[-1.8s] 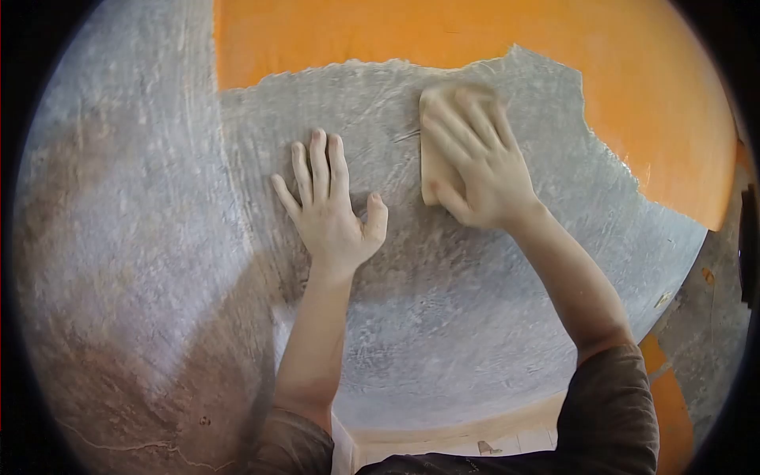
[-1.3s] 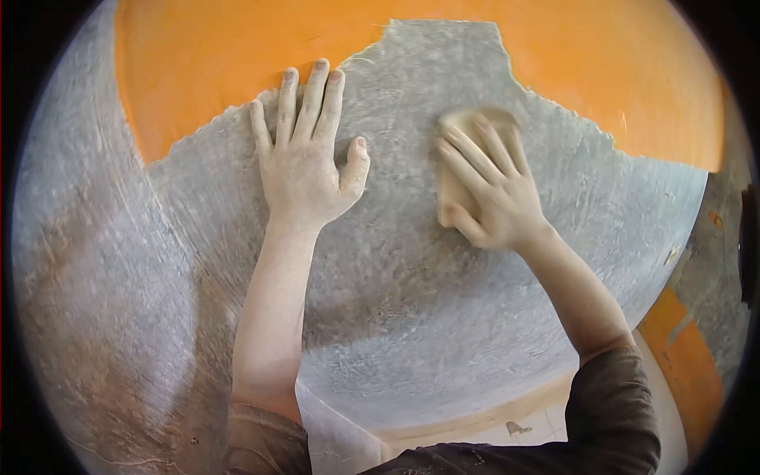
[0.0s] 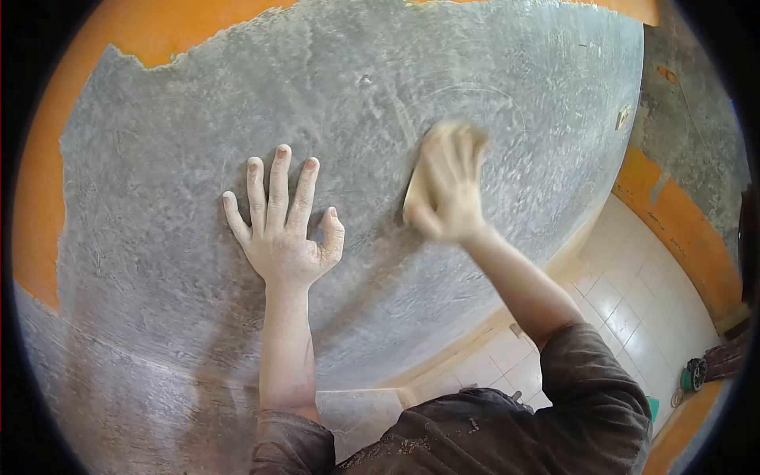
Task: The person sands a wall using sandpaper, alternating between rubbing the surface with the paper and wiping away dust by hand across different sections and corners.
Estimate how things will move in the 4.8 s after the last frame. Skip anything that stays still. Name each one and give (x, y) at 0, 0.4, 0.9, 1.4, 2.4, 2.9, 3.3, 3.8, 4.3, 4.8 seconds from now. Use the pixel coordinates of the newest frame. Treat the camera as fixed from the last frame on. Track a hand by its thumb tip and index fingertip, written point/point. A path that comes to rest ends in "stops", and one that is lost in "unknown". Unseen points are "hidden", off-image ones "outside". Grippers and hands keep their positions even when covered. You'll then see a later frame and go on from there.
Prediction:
beige sandpaper sheet: (442, 172) (482, 156) (462, 193) (461, 220) (500, 232) (492, 251) (472, 263) (492, 269) (484, 268) (446, 240)
left hand: (329, 205)/(311, 158) (339, 203)/(324, 161) (372, 229)/(367, 198) (394, 290)/(387, 223) (409, 294)/(423, 286) (416, 301)/(425, 290) (426, 299)/(429, 288) (436, 301)/(437, 297) (418, 309)/(422, 308) (341, 322)/(359, 317)
right hand: (420, 186)/(440, 123) (456, 157)/(477, 123) (433, 202)/(473, 158) (447, 220)/(475, 186) (483, 229)/(505, 214) (475, 244)/(505, 237) (457, 259)/(486, 244) (497, 251)/(500, 254) (481, 253)/(494, 253) (422, 248)/(459, 217)

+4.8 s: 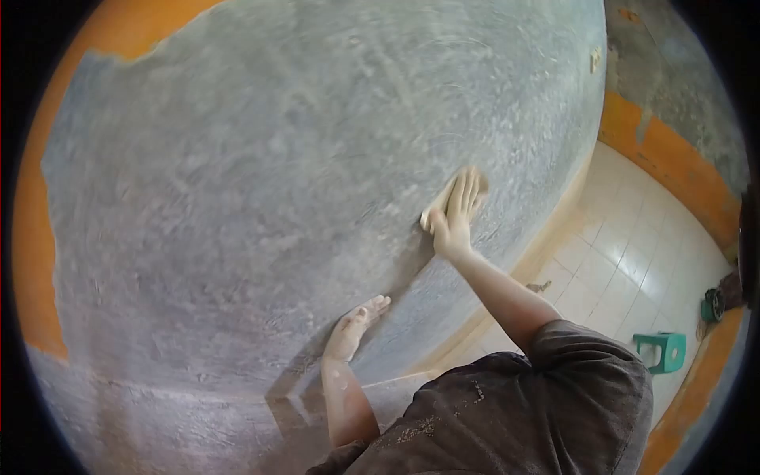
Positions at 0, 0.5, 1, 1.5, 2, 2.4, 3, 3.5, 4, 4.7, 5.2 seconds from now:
beige sandpaper sheet: (454, 199) (390, 219) (356, 279) (312, 301) (299, 300) (304, 300) (311, 303) (322, 308) (292, 309) (369, 283) (332, 278)
left hand: (364, 306)/(380, 299) (292, 338)/(309, 323) (292, 358)/(309, 354) (297, 356)/(316, 354) (298, 354)/(317, 351) (310, 348)/(327, 344) (308, 349)/(326, 345) (310, 347)/(335, 343) (317, 344)/(337, 343) (309, 342)/(331, 343) (253, 342)/(274, 336)
right hand: (432, 211)/(461, 174) (361, 244)/(394, 188) (334, 304)/(342, 258) (292, 324)/(310, 270) (286, 326)/(287, 277) (293, 327)/(294, 278) (298, 329)/(308, 280) (304, 324)/(323, 280) (280, 335)/(282, 283) (348, 299)/(355, 253) (319, 300)/(311, 251)

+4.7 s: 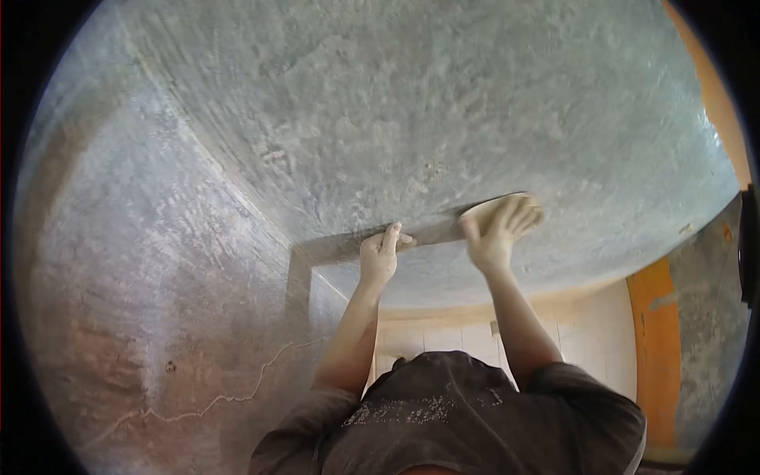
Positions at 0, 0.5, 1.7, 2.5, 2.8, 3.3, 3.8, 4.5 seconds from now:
beige sandpaper sheet: (501, 215) (507, 186) (687, 79) (600, 57) outside hidden hidden outside
left hand: (395, 218)/(407, 235) (389, 170)/(404, 184) unknown
right hand: (466, 212)/(513, 185) (474, 192)/(513, 152) unknown

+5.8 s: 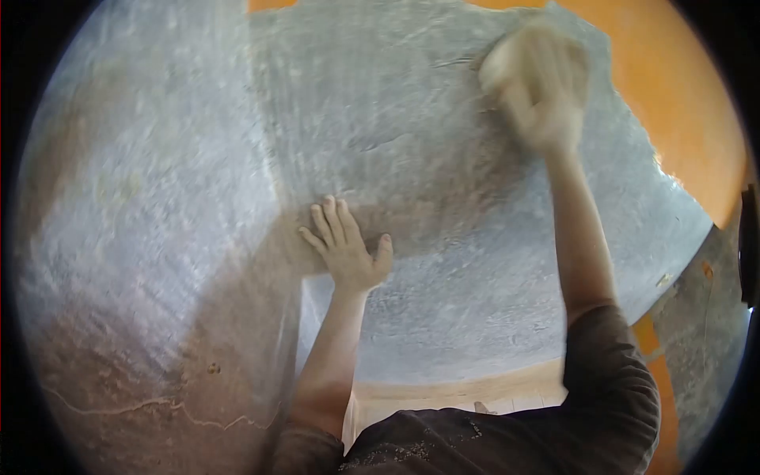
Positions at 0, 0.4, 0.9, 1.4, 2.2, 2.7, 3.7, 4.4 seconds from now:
beige sandpaper sheet: (532, 69) (580, 84) (658, 176) (653, 192) (656, 191) (610, 216) (526, 277) (540, 277)
left hand: (388, 235)/(335, 199) (461, 126)/(432, 62) (579, 142)/(600, 97) (614, 177)/(636, 144) (622, 183)/(642, 154) (579, 219)/(591, 189) (479, 289)/(486, 292) (479, 299)/(487, 306)
right hand: (510, 82)/(530, 38) (559, 104)/(572, 62) (648, 163)/(665, 167) (632, 195)/(654, 180) (639, 195)/(655, 178) (601, 229)/(611, 205) (499, 298)/(533, 265) (508, 286)/(541, 269)

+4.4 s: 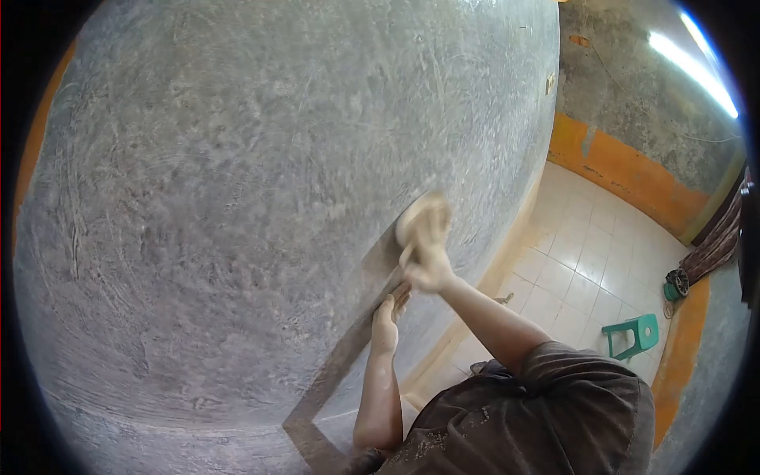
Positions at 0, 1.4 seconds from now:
beige sandpaper sheet: (422, 223) (485, 197)
left hand: (385, 297)/(401, 287) (451, 247)/(449, 244)
right hand: (399, 263)/(415, 214) (475, 192)/(483, 194)

